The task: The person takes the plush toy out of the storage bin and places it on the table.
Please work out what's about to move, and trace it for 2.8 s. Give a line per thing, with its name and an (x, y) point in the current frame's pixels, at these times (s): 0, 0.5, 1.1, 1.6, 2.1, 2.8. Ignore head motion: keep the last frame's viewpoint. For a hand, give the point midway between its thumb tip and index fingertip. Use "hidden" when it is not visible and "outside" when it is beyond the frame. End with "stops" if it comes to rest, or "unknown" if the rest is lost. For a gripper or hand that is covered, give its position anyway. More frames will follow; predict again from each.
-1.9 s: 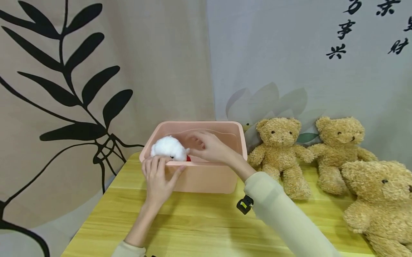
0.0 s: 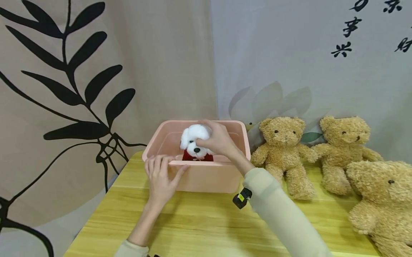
white plush dog in red shirt: (196, 147) (208, 130) (250, 115) (278, 132) (295, 158) (303, 203)
right hand: (193, 132) (212, 109) (262, 89) (291, 109) (307, 140) (310, 185)

